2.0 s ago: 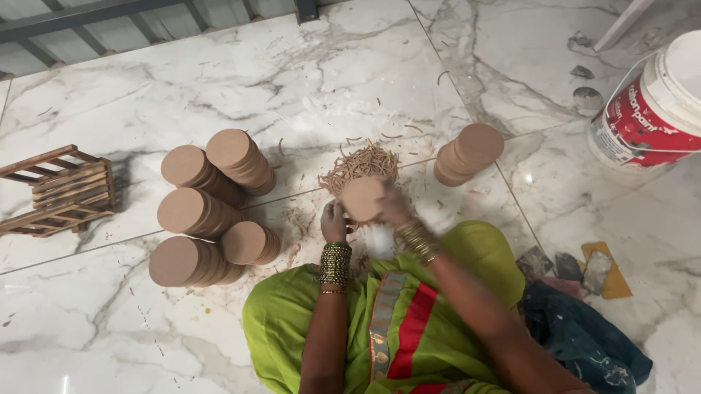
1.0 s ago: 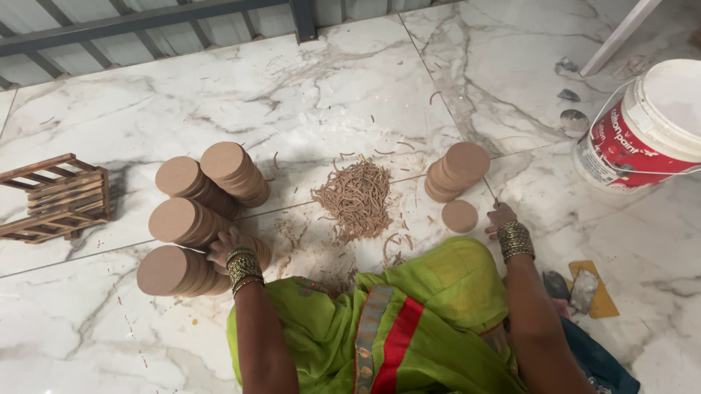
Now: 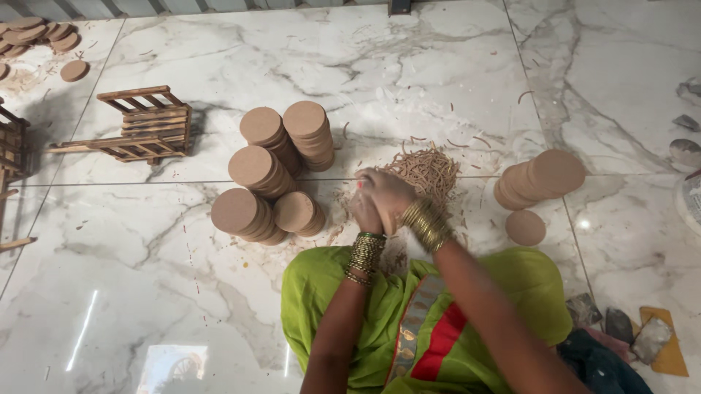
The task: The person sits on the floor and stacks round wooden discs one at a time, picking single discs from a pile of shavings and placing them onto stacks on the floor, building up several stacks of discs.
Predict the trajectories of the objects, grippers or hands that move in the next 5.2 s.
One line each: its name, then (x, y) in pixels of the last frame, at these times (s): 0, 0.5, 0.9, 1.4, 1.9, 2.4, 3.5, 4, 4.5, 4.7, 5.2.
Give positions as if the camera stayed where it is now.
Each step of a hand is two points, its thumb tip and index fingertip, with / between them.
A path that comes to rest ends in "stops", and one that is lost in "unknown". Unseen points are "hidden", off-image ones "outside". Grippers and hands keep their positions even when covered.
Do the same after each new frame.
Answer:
round wooden disc: (381, 208) (368, 193) (531, 224) (528, 225) (528, 225) (528, 225) (528, 225) hidden hidden hidden hidden
round wooden disc: (292, 211) (292, 211) (305, 202) (322, 190) (340, 177) hidden (540, 231) (537, 225) stops
round wooden disc: hidden hidden hidden hidden (295, 210) (295, 210) hidden hidden (371, 194) (372, 189) (384, 199)
left hand: (367, 176)/(375, 178) (363, 180)/(368, 181) (333, 202)/(301, 186) (296, 195)/(283, 194) (305, 177)/(342, 159) (370, 177)/(376, 174) (309, 217)/(289, 186) (331, 200)/(304, 190) (347, 171)/(373, 177) (366, 176)/(384, 179) (362, 177)/(369, 180)
right hand: (357, 188)/(359, 171) (376, 196)/(380, 178) (531, 217)/(534, 209) (538, 222)/(541, 222) (456, 188)/(441, 182) (366, 190)/(368, 178) (544, 231)/(550, 221) (540, 224)/(547, 216) (396, 199)/(398, 171) (366, 204)/(367, 182) (395, 205)/(389, 182)

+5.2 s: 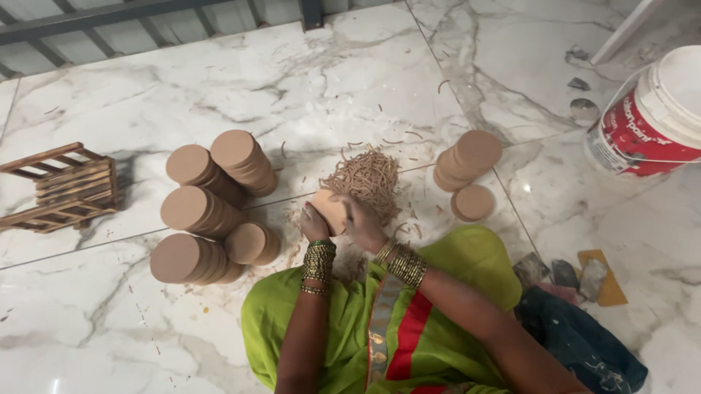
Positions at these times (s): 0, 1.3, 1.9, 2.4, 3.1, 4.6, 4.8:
round wooden disc: (328, 211) (470, 201) (470, 201) (470, 201) (470, 201) (470, 201) hidden
round wooden disc: (245, 242) (255, 221) (310, 208) (340, 222) (330, 211) (497, 202) (473, 202)
left hand: (307, 193)/(315, 194) (268, 228)/(239, 223) (284, 193)/(300, 186) (308, 191)/(328, 193) (305, 194)/(330, 199) (269, 225)/(232, 231) (271, 229)/(232, 228)
right hand: (343, 214)/(331, 193) (479, 204)/(479, 209) (342, 191)/(348, 177) (309, 199)/(309, 181) (337, 214)/(325, 190) (505, 193)/(507, 190) (489, 196)/(489, 191)

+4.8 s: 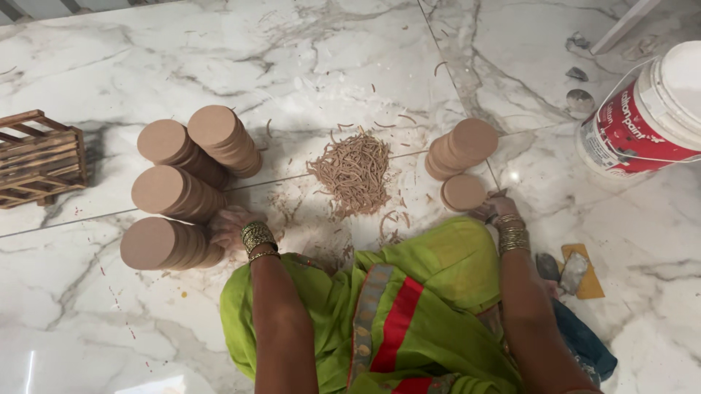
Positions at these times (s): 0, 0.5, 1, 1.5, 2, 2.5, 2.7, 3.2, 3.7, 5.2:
round wooden disc: hidden (235, 201) (294, 204) (300, 189) (356, 201) (491, 202) (469, 190) stops
round wooden disc: hidden hidden (245, 218) (245, 218) (245, 218) (249, 210) (247, 212) (248, 198) (307, 196) (500, 201)
left hand: (256, 211)/(213, 208) (257, 197)/(201, 203) (277, 180)/(296, 179) (291, 179)/(298, 172) (299, 174)/(299, 174) (265, 203)/(215, 207) (272, 206)/(217, 206) (278, 174)/(239, 183) (317, 172)/(309, 172) (241, 206)/(218, 208)
right hand: (480, 185)/(480, 180) (473, 194)/(477, 198) (338, 197)/(339, 170) (298, 197)/(296, 166) (362, 190)/(352, 172) (498, 188)/(499, 180) (475, 191)/(485, 180) (467, 186)/(479, 175) (308, 204)/(307, 172) (509, 198)/(510, 194)

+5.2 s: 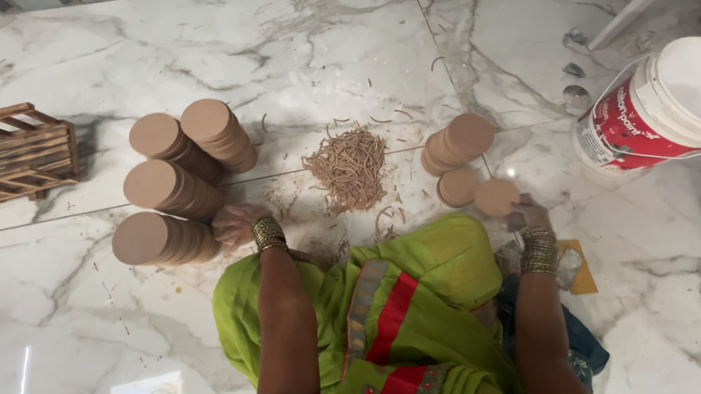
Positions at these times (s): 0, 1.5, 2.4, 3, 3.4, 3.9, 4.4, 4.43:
round wooden disc: (496, 197) (464, 183) (464, 183) hidden hidden hidden hidden hidden
round wooden disc: hidden (331, 201) (498, 191) (464, 186) stops
round wooden disc: hidden (228, 223) (229, 220) (229, 218) (247, 201) (335, 178) (317, 188) (318, 193)
left hand: (237, 201)/(214, 204) (329, 169)/(335, 163) (230, 214)/(198, 232) (248, 204)/(206, 229) (265, 182)/(218, 206) (337, 177)/(340, 171) (300, 172)/(320, 170) (298, 172)/(319, 172)
right hand: (505, 194)/(507, 190) (311, 175)/(315, 152) (508, 183)/(512, 177) (484, 177)/(505, 171) (462, 170)/(472, 163) (334, 187)/(340, 162) (349, 198)/(345, 177) (350, 199)/(347, 176)

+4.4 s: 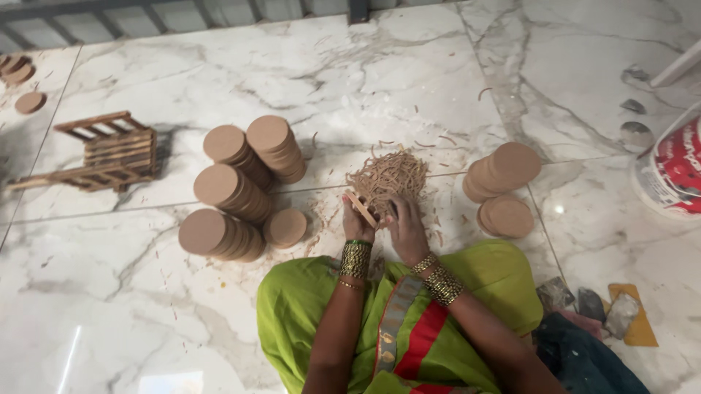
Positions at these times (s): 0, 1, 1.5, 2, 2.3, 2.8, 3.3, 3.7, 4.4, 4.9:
round wooden disc: (363, 209) (381, 218) (547, 217) (527, 211) (520, 210) (520, 210) (520, 210) (520, 210) (520, 210) hidden
round wooden disc: (287, 227) (287, 227) hidden hidden hidden (301, 198) (361, 211) (383, 218) (432, 198) (529, 212)
left hand: (343, 189)/(363, 190) (358, 192)/(356, 190) (310, 208)/(274, 223) (283, 210)/(248, 219) (289, 206)/(257, 214) (290, 177)/(302, 181) (358, 190)/(371, 187) (374, 185)/(383, 181) (360, 194)/(363, 196) (294, 211)/(272, 222)
right hand: (390, 218)/(389, 196) (386, 212)/(387, 188) (564, 215)/(570, 201) (524, 231)/(531, 225) (548, 212)/(560, 203) (528, 204)/(543, 192) (364, 225)/(363, 198) (365, 179)/(365, 180) (444, 200)/(448, 188) (543, 218)/(546, 214)

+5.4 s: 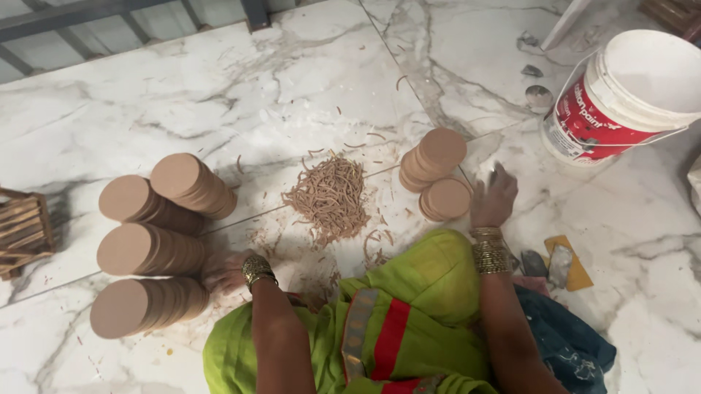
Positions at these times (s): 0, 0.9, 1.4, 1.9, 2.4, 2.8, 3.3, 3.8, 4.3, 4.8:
round wooden disc: hidden (276, 203) (280, 214) (285, 227) (438, 192) (453, 194) stops
round wooden disc: hidden (224, 266) (224, 266) (224, 266) (224, 266) (234, 260) (246, 252) (257, 245) (312, 214) (373, 220)
left hand: (207, 256)/(179, 271) (292, 198)/(275, 191) (303, 190)/(310, 176) (286, 197)/(297, 196) (238, 229)/(229, 242) (245, 241)/(212, 261) (224, 249)/(195, 261) (261, 232)/(228, 236) (331, 219)/(302, 196) (369, 243)/(353, 201)
right hand: (477, 179)/(492, 166) (362, 179)/(358, 159) (286, 211)/(285, 188) (276, 228)/(273, 200) (437, 188)/(441, 177) (464, 192)/(470, 186) (479, 181)/(487, 170) (403, 199)/(406, 184) (342, 206)/(346, 190) (375, 210)/(375, 190)

